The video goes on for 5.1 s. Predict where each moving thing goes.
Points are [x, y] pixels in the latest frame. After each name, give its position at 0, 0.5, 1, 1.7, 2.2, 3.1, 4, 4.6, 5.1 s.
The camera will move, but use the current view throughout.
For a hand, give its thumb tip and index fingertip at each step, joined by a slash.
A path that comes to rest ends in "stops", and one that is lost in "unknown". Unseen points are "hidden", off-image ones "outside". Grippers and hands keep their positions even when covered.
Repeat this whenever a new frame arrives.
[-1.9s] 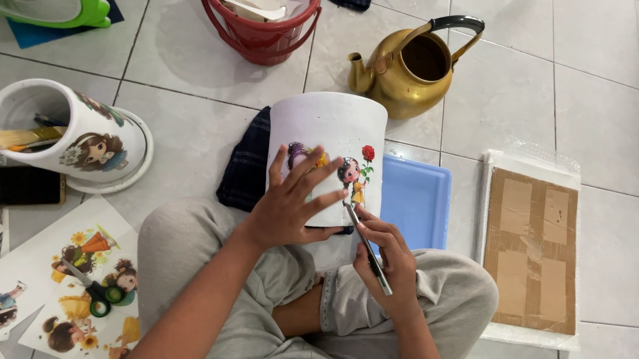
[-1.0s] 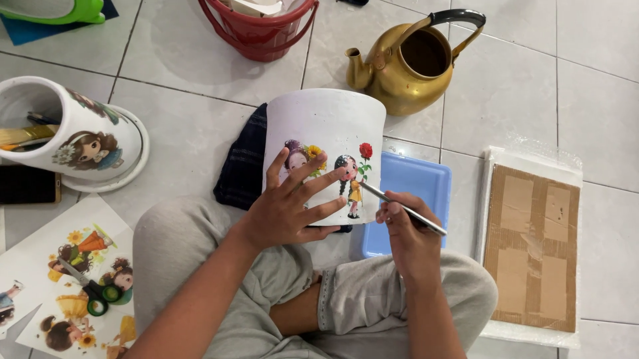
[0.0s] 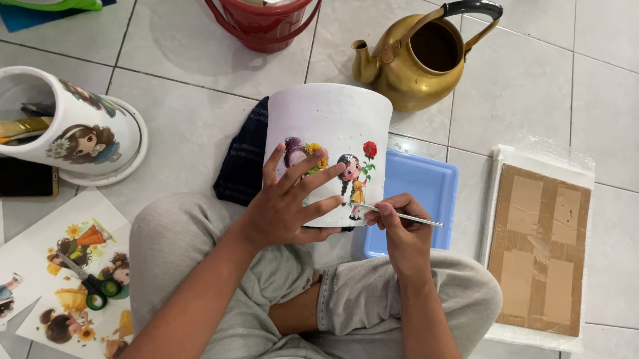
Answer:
silver and black utility knife: [397, 214] [395, 211] [395, 207] [399, 208] [387, 230] [380, 230] [363, 244] [359, 245] [354, 244]
left hand: [344, 229]/[345, 202] [343, 225]/[345, 202] [343, 223]/[344, 200] [341, 224]/[342, 200] [343, 230]/[348, 181] [339, 234]/[350, 183] [334, 233]/[348, 183] [335, 234]/[347, 182] [345, 229]/[354, 177]
right hand: [382, 204]/[379, 209] [380, 203]/[377, 207] [383, 199]/[379, 203] [389, 198]/[383, 203] [374, 218]/[379, 213] [366, 217]/[370, 213] [353, 227]/[359, 220] [348, 230]/[357, 226] [349, 228]/[354, 226]

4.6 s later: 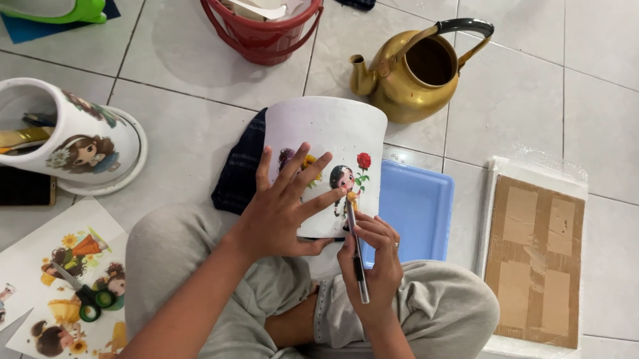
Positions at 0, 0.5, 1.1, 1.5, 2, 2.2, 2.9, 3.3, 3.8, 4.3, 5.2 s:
silver and black utility knife: [356, 252] [352, 252] [367, 247] [352, 252] [358, 256] [357, 257] [371, 236] [373, 234] [372, 240] [376, 242] [371, 238]
right hand: [346, 238]/[355, 233] [347, 235]/[352, 234] [359, 237]/[360, 231] [347, 237]/[352, 237] [350, 244]/[352, 239] [350, 242]/[352, 239] [362, 224]/[365, 215] [359, 219]/[366, 216] [359, 225]/[364, 223] [362, 224]/[366, 221] [359, 220]/[364, 222]

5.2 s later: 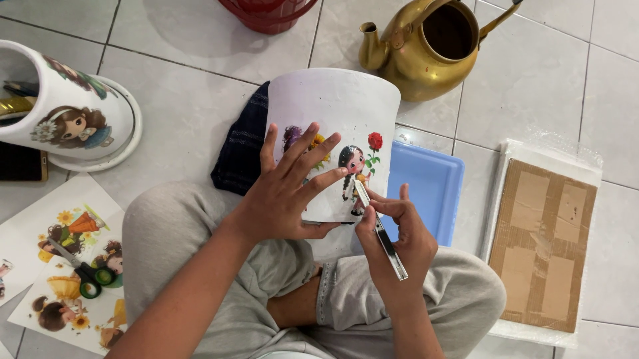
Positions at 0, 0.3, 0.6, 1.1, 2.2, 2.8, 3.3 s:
silver and black utility knife: [380, 230] [380, 229] [380, 236] [383, 243] [397, 266] [375, 246] [375, 247]
left hand: [347, 225]/[347, 169] [346, 225]/[348, 170] [350, 222]/[350, 168] [347, 218]/[349, 173] [346, 213]/[353, 216] [320, 210]/[335, 214] [321, 211]/[337, 214]
right hand: [367, 210]/[373, 213] [367, 210]/[371, 211] [367, 216]/[372, 215] [370, 223]/[375, 219] [388, 247]/[389, 246] [364, 232]/[367, 225] [366, 233]/[368, 224]

